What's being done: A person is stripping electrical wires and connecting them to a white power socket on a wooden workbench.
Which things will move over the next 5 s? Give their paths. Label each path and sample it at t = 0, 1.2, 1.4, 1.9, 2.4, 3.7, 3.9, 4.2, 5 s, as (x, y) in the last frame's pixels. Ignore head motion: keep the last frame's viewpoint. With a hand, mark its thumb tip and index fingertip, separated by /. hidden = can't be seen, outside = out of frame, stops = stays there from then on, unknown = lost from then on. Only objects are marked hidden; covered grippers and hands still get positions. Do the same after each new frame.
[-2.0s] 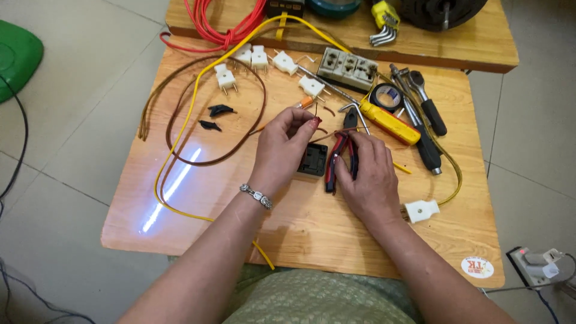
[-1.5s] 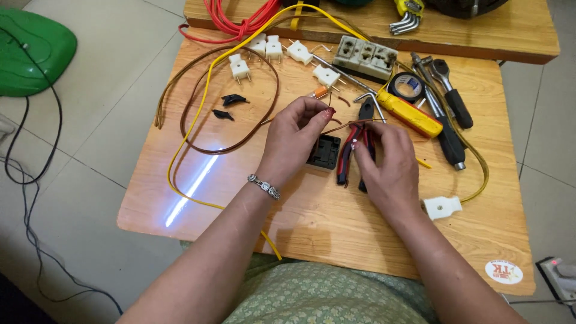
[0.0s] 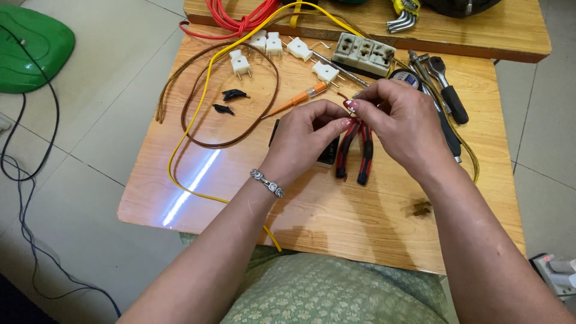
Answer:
white power socket with black base: (324, 151) (309, 141) (317, 128) (331, 120) (318, 133) (328, 147) (334, 148) (344, 151) (319, 157)
left hand: (349, 122)/(350, 115) (308, 162)/(303, 122) (326, 143)/(305, 117) (323, 119)/(338, 124) (285, 91)/(308, 86) (286, 101)/(283, 98) (288, 97)/(291, 101) (298, 105)/(298, 105) (301, 104)/(301, 97)
right hand: (355, 103)/(357, 102) (365, 111)/(367, 103) (389, 105)/(404, 89) (319, 137)/(335, 114) (318, 160)/(335, 121) (314, 164)/(343, 144) (325, 160)/(352, 147) (334, 163)/(364, 151) (317, 146)/(344, 148)

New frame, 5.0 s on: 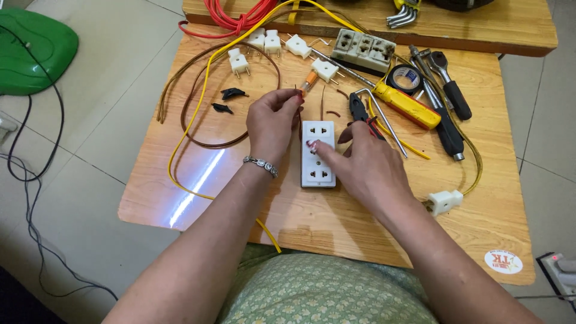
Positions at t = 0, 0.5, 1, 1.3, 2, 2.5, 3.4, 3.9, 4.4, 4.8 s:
long yellow wire: (208, 68) (208, 68) (208, 68) (208, 68) (208, 68) (208, 68) (208, 68) (220, 73) (251, 65) (208, 57)
left hand: (299, 100)/(300, 93) (285, 102)/(287, 95) (227, 104)/(215, 87) (255, 106)/(249, 101) (287, 88)/(275, 88) (291, 85)/(284, 84) (230, 107)/(217, 90) (230, 83)/(221, 72) (257, 59)/(249, 51) (190, 40)/(189, 35)
right hand: (314, 142)/(343, 144) (296, 170)/(333, 146) (311, 150)/(344, 139) (315, 147)/(346, 139) (329, 141)/(348, 136) (334, 142)/(342, 139) (333, 141)/(332, 134) (339, 136)/(335, 129) (297, 146)/(328, 129) (349, 146)/(342, 145)

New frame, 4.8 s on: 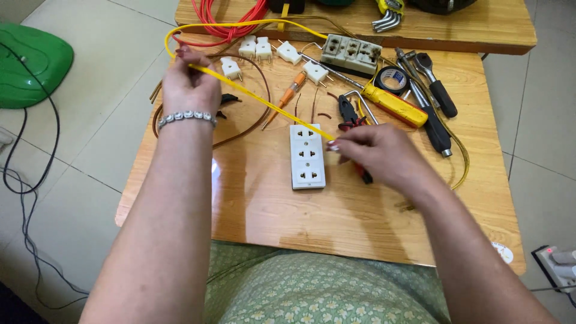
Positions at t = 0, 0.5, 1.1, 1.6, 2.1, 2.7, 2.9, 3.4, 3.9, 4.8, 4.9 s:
long yellow wire: (198, 67) (186, 91) (181, 97) (183, 100) (175, 105) (173, 103) (174, 102) (175, 100) (186, 95) stops
red and black pliers: (353, 124) (353, 124) (353, 124) (353, 124) (353, 124) (352, 137) (356, 136) (348, 129) (333, 130) stops
left hand: (181, 52)/(181, 47) (323, 109)/(329, 97) (304, 103)/(310, 108) (305, 109)/(309, 110) (281, 110)/(282, 104) (266, 81)/(273, 82) (267, 69)/(277, 88) (289, 78)/(278, 76) (312, 60)/(316, 57) (325, 66)/(317, 74) (321, 65)/(328, 65)
right hand: (338, 147)/(331, 146) (330, 115)/(323, 102) (336, 100)/(336, 93) (343, 94)/(339, 88) (359, 116)/(369, 107) (343, 150)/(377, 133) (348, 136)/(359, 137) (339, 142)/(334, 131) (340, 159)/(323, 140) (336, 158)/(318, 137) (336, 158)/(319, 131)

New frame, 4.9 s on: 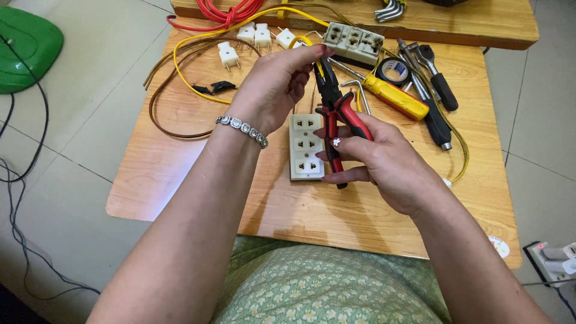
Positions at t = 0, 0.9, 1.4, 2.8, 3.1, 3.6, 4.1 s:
red and black pliers: (337, 112) (337, 118) (339, 118) (346, 124) (345, 121) (344, 116) (340, 115)
left hand: (324, 48)/(331, 49) (310, 38)/(315, 47) (310, 44)/(317, 52) (316, 48)/(325, 54) stops
right hand: (338, 145)/(320, 118) (335, 147)/(320, 133) (334, 148)/(326, 142) (339, 152)/(327, 137) (335, 152)/(327, 137) (339, 145)/(330, 137) (335, 147)/(326, 128)

